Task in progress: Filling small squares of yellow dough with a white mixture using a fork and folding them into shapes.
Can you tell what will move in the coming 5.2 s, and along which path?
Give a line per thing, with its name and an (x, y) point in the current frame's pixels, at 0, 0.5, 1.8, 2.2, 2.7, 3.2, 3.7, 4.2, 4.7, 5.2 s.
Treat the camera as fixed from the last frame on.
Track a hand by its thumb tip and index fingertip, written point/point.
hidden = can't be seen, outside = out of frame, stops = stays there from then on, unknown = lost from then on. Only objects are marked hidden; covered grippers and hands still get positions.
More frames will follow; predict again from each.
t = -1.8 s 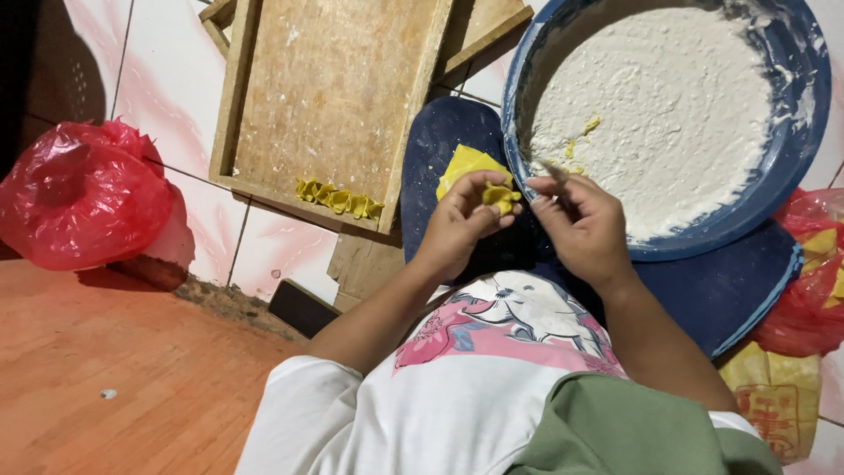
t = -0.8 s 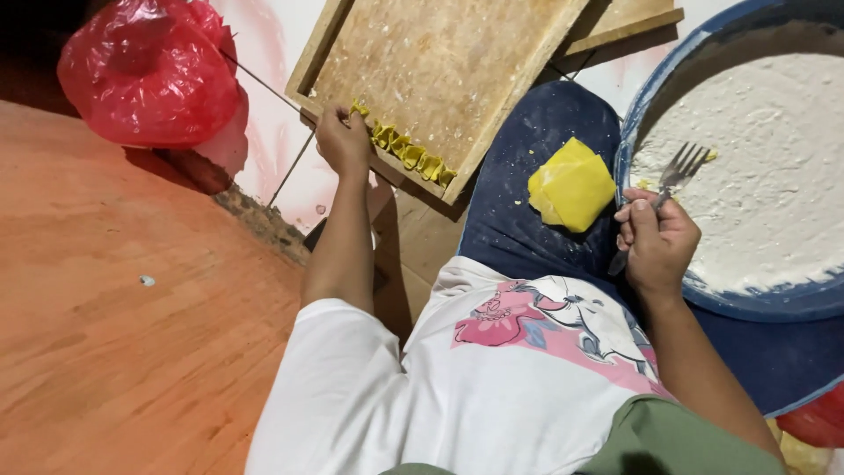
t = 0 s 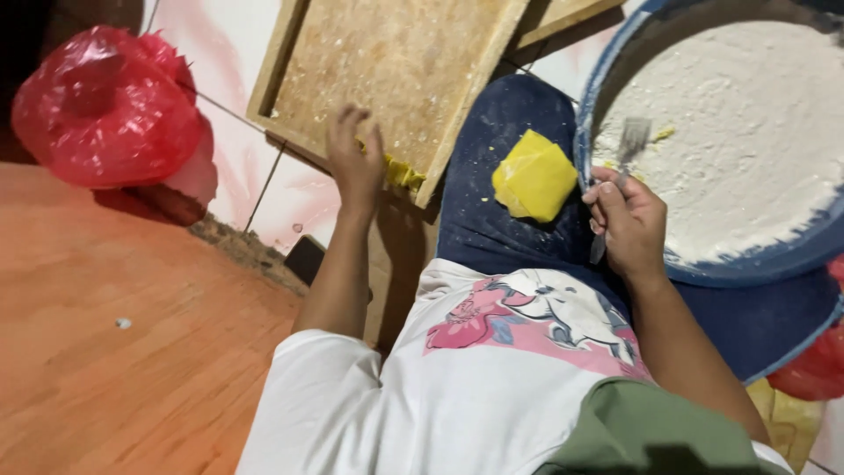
metal fork: (620, 178) (658, 192) (633, 214) (630, 204) (632, 214) (599, 196) (636, 196) (620, 221) (618, 232) (623, 224)
yellow dough square: (537, 175) (547, 170) (544, 169) (536, 169) (535, 168) (553, 176) (536, 160) (573, 194) (566, 220) (568, 207)
left hand: (373, 131)/(367, 117) (565, 216)/(566, 210) (519, 159)/(522, 146) (507, 160)/(514, 145) (503, 156)/(512, 144) (519, 158)/(534, 154) (497, 146)/(516, 141) (541, 165)/(555, 175) (565, 180)/(587, 196) (556, 189)/(582, 189)
right hand: (606, 186)/(594, 172) (679, 219)/(675, 210) (644, 227)/(638, 220) (641, 220)/(636, 211) (642, 223)/(635, 215) (605, 213)/(607, 201) (620, 203)/(624, 200) (604, 214)/(602, 196) (601, 216)/(594, 207) (599, 210)/(595, 208)

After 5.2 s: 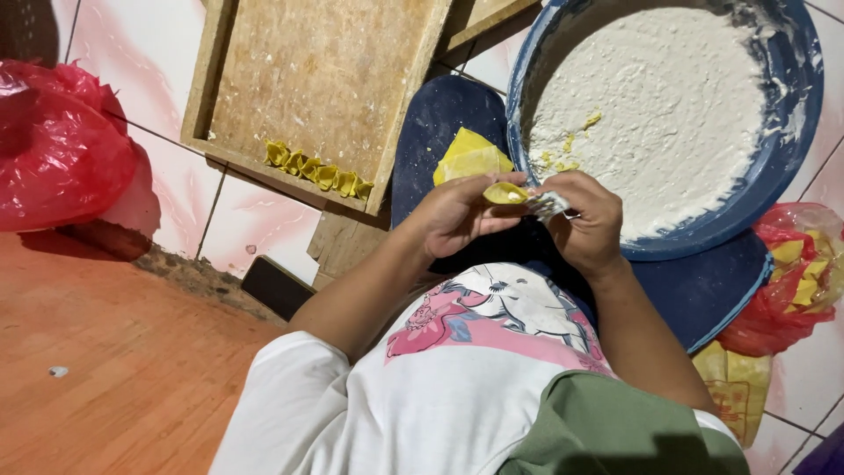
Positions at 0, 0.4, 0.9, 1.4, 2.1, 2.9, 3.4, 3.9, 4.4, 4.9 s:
metal fork: (554, 205) (547, 218) (548, 206) (581, 189) (559, 195) (569, 173) (563, 165) (562, 163) (552, 167) (559, 171)
yellow dough square: (505, 194) (515, 202) (513, 204) (526, 204) (535, 193) (437, 158) (254, 138) (264, 137) (260, 151) (260, 151)
left hand: (493, 178)/(518, 176) (512, 200)/(517, 190) (511, 200)/(517, 185) (513, 200)/(520, 185) (520, 206)/(532, 185) (448, 165)/(436, 145) (255, 142)/(248, 141) (264, 140)/(263, 144) (325, 133)/(302, 109) (502, 197)/(493, 196)
right hand: (530, 193)/(527, 192) (522, 201)/(520, 198) (527, 205)/(527, 189) (553, 196)/(549, 202) (538, 198)/(540, 196) (555, 177)/(543, 172) (549, 169)/(540, 169) (549, 167)/(539, 166) (539, 169)/(531, 170) (545, 177)/(538, 169)

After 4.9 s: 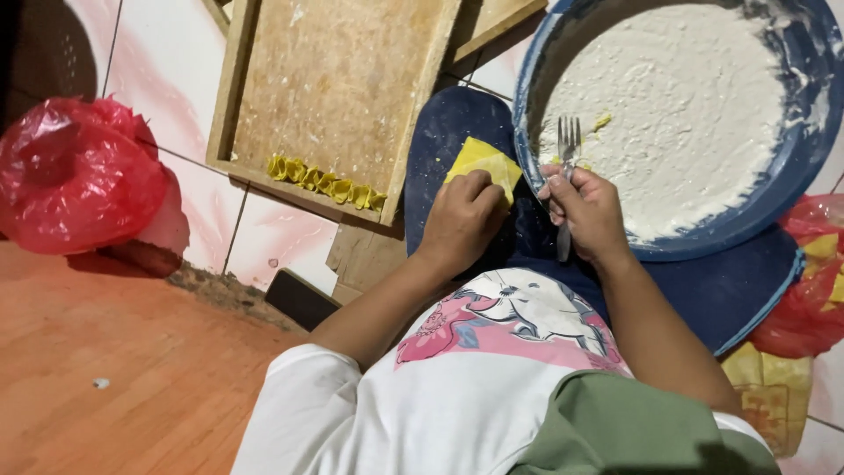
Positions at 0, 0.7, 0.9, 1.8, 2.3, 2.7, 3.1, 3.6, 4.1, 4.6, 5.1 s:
metal fork: (567, 172) (588, 173) (579, 178) (587, 182) (576, 201) (571, 178) (541, 182) (546, 181) (561, 212) (562, 226) (566, 229)
yellow dough square: (485, 168) (490, 171) (492, 172) (492, 173) (492, 173) (491, 170) (504, 174) (475, 155) (522, 194) (523, 213) (518, 211)
left hand: (510, 200)/(501, 200) (458, 159)/(466, 154) (475, 160)/(479, 154) (475, 163)/(485, 156) (475, 161)/(484, 155) (467, 164)/(475, 158) (474, 162)/(487, 153) (438, 155)/(452, 147) (492, 169)/(521, 172) (516, 192)/(531, 210) (505, 176)/(535, 185)
right hand: (553, 178)/(546, 170) (607, 187)/(597, 181) (603, 192)/(587, 188) (610, 199)/(598, 194) (590, 211)/(584, 204) (585, 200)/(580, 189) (559, 200)/(554, 188) (564, 196)/(558, 188) (545, 203)/(546, 193) (534, 211)/(536, 208) (531, 210)/(536, 206)

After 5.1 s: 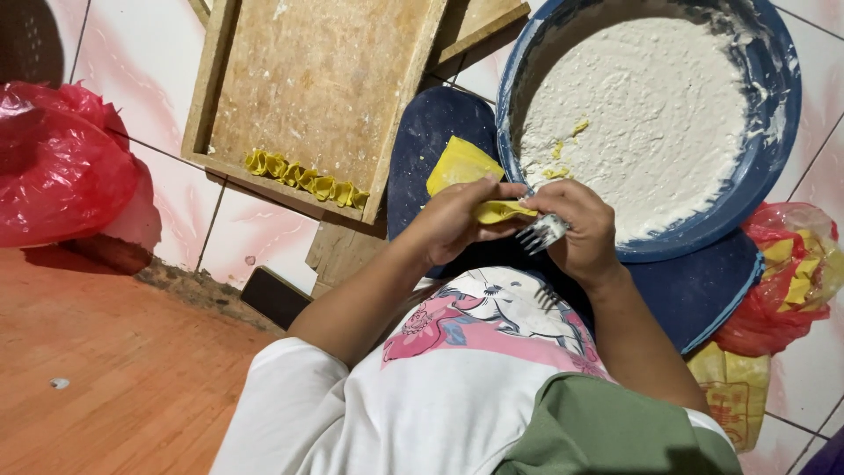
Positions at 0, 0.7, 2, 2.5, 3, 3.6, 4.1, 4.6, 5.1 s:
metal fork: (550, 230) (545, 236) (564, 199) (551, 198) (545, 194) (547, 173) stops
yellow dough square: (504, 210) (512, 211) (523, 203) (530, 199) (515, 197) (392, 157) (235, 146) (238, 140) (248, 147)
left hand: (492, 175)/(520, 185) (518, 210)/(518, 200) (511, 204)/(509, 189) (513, 219)/(526, 194) (509, 212)/(510, 159) (402, 158)/(395, 148) (240, 148)/(233, 148) (239, 143)/(235, 145) (256, 146)/(243, 140)
right hand: (517, 209)/(522, 205) (514, 214)/(516, 209) (512, 230)/(532, 204) (521, 199)/(531, 198) (527, 194)/(524, 195) (534, 176)/(524, 180) stops

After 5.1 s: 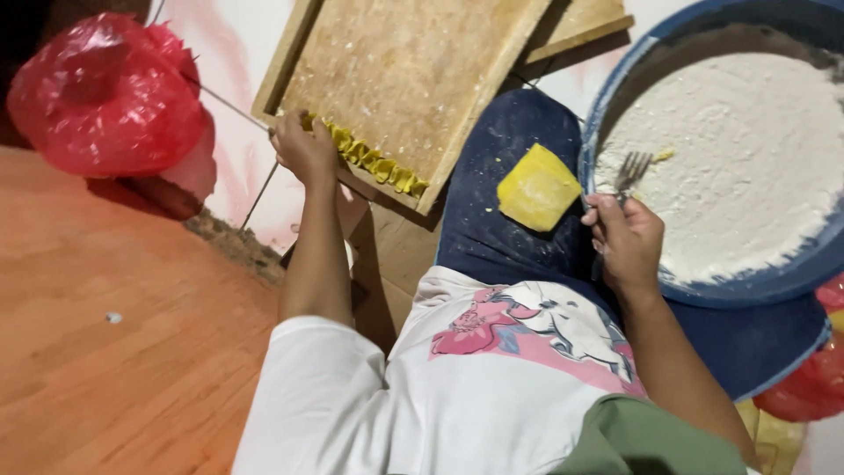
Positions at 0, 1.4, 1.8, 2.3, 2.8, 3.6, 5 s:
metal fork: (620, 195) (629, 212) (610, 221) (617, 210) (610, 202) (612, 199) (641, 239)
yellow dough square: (314, 123) (359, 151) stops
yellow dough square: (538, 187) (558, 181) (539, 173) (533, 173) (537, 173) (528, 175) (602, 198)
left hand: (319, 123)/(308, 115) (544, 201)/(539, 202) (517, 165)/(516, 169) (497, 154)/(512, 150) (517, 161)/(529, 143) (503, 166)/(509, 155) (571, 177)/(582, 175)
right hand: (603, 196)/(590, 203) (645, 232)/(637, 224) (626, 232)/(617, 224) (628, 226)/(623, 217) (624, 219)/(617, 209) (623, 216)/(617, 206) (654, 253)/(653, 239)

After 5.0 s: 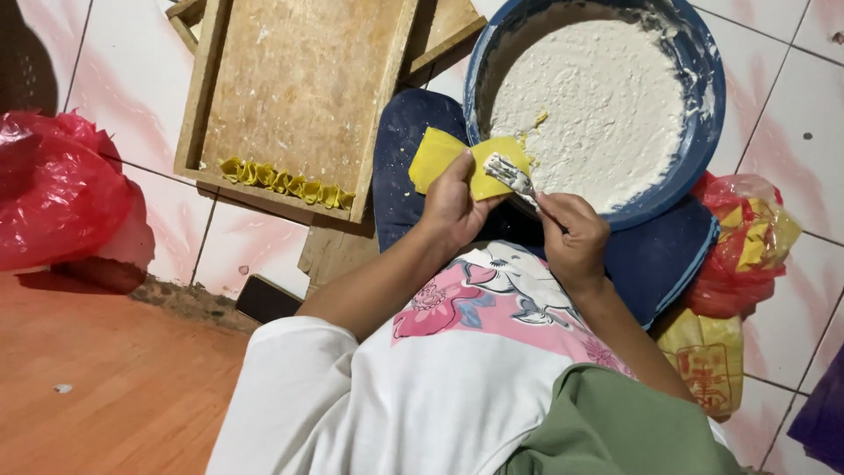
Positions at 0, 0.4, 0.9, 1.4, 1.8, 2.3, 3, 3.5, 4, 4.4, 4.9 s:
metal fork: (527, 193) (561, 195) (565, 191) (565, 178) (537, 190) (549, 182) (525, 204) (537, 195) (527, 211) (549, 187) (560, 186)
yellow dough square: (497, 168) (485, 157) (471, 164) (464, 163) (483, 171) (484, 172) (485, 204) (503, 189) (504, 204) stops
left hand: (465, 154)/(478, 152) (454, 141)/(467, 144) (439, 149)/(450, 153) (434, 149)/(443, 152) (453, 154)/(464, 159) (454, 152)/(464, 159) (488, 163)/(504, 177) (491, 186)/(499, 178) (504, 204)/(503, 194) (495, 197)/(501, 183) (494, 198)/(501, 185)
right hand: (542, 203)/(536, 190) (565, 204)/(562, 198) (582, 201)/(580, 199) (582, 188)/(576, 184) (547, 202)/(545, 192) (521, 202)/(537, 179) (508, 198)/(503, 193) (517, 191)/(515, 192) (515, 196)/(507, 199) (529, 198)/(530, 189) (534, 206)/(532, 198)

